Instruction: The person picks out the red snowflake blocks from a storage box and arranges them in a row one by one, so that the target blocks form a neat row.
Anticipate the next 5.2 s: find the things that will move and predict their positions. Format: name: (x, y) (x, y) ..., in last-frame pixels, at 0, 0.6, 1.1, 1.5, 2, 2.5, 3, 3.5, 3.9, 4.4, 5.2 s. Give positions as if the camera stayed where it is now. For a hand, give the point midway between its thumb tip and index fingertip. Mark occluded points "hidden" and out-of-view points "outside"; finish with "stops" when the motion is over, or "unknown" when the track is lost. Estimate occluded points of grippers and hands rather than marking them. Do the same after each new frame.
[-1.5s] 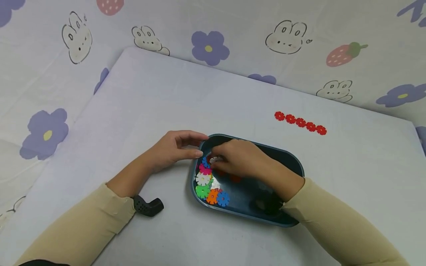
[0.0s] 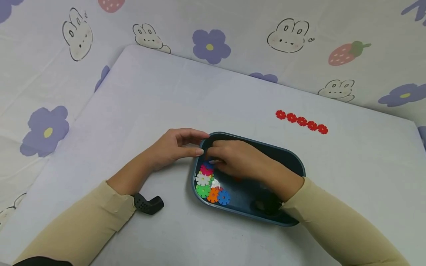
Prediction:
red snowflake block: hidden (230, 156) (292, 130) (341, 112) (349, 123) (341, 127) (339, 129) (338, 131) stops
right hand: (214, 162) (219, 164) (264, 136) (314, 110) (328, 118) (326, 123) (326, 127) (326, 129) (325, 129) (328, 120) (264, 135)

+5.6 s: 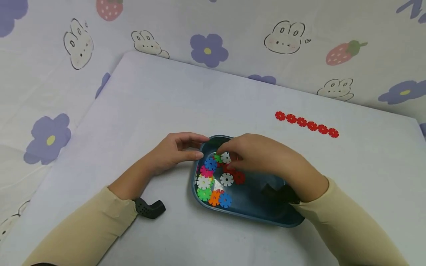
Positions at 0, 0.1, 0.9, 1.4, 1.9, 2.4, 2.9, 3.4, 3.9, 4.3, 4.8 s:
red snowflake block: hidden hidden hidden (212, 171) (217, 150) (270, 94) (282, 112) (269, 114) stops
right hand: (225, 161) (220, 163) (221, 170) (219, 167) (222, 148) (266, 96) (277, 111) (267, 117) (269, 115) (280, 106) (270, 104)

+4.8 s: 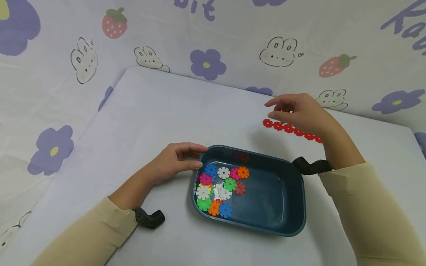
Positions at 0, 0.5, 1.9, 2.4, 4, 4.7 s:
red snowflake block: (240, 188) (240, 188) (231, 184) (247, 163) (343, 145) (342, 144)
right hand: (266, 113) (243, 171) (232, 184) (244, 163) (334, 143) (335, 144)

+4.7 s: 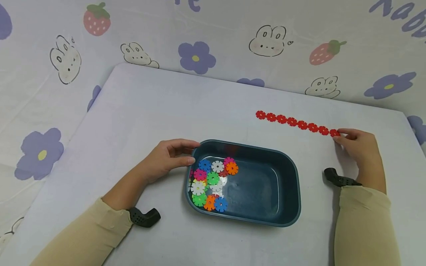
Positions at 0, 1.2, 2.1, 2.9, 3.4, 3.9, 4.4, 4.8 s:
red snowflake block: (224, 171) (224, 171) (224, 171) (218, 176) (218, 164) (244, 127) (297, 113) (336, 129)
right hand: (329, 133) (293, 118) (224, 168) (223, 173) (220, 163) (241, 129) (290, 116) (323, 127)

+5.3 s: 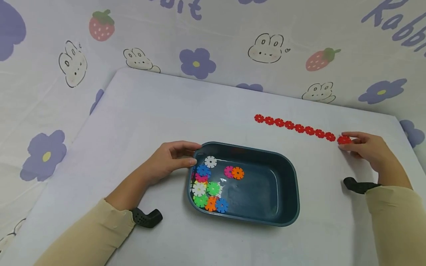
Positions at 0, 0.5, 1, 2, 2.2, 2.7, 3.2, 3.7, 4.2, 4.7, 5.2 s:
red snowflake block: hidden hidden hidden hidden hidden hidden (201, 180) (201, 180) (201, 180) (208, 181) (214, 148)
right hand: (332, 138) (332, 139) (332, 138) (265, 143) (240, 172) (225, 196) (212, 180) (213, 185) (211, 182) (214, 181) (218, 149)

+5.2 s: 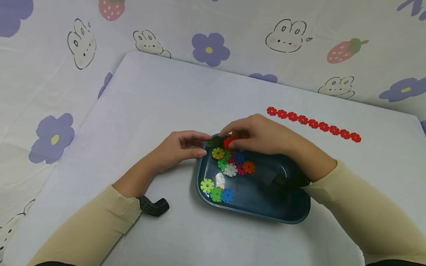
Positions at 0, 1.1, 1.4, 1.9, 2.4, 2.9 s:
red snowflake block: (229, 143) (264, 110) stops
right hand: (229, 142) (262, 111) (261, 108) (258, 111) (259, 112) unknown

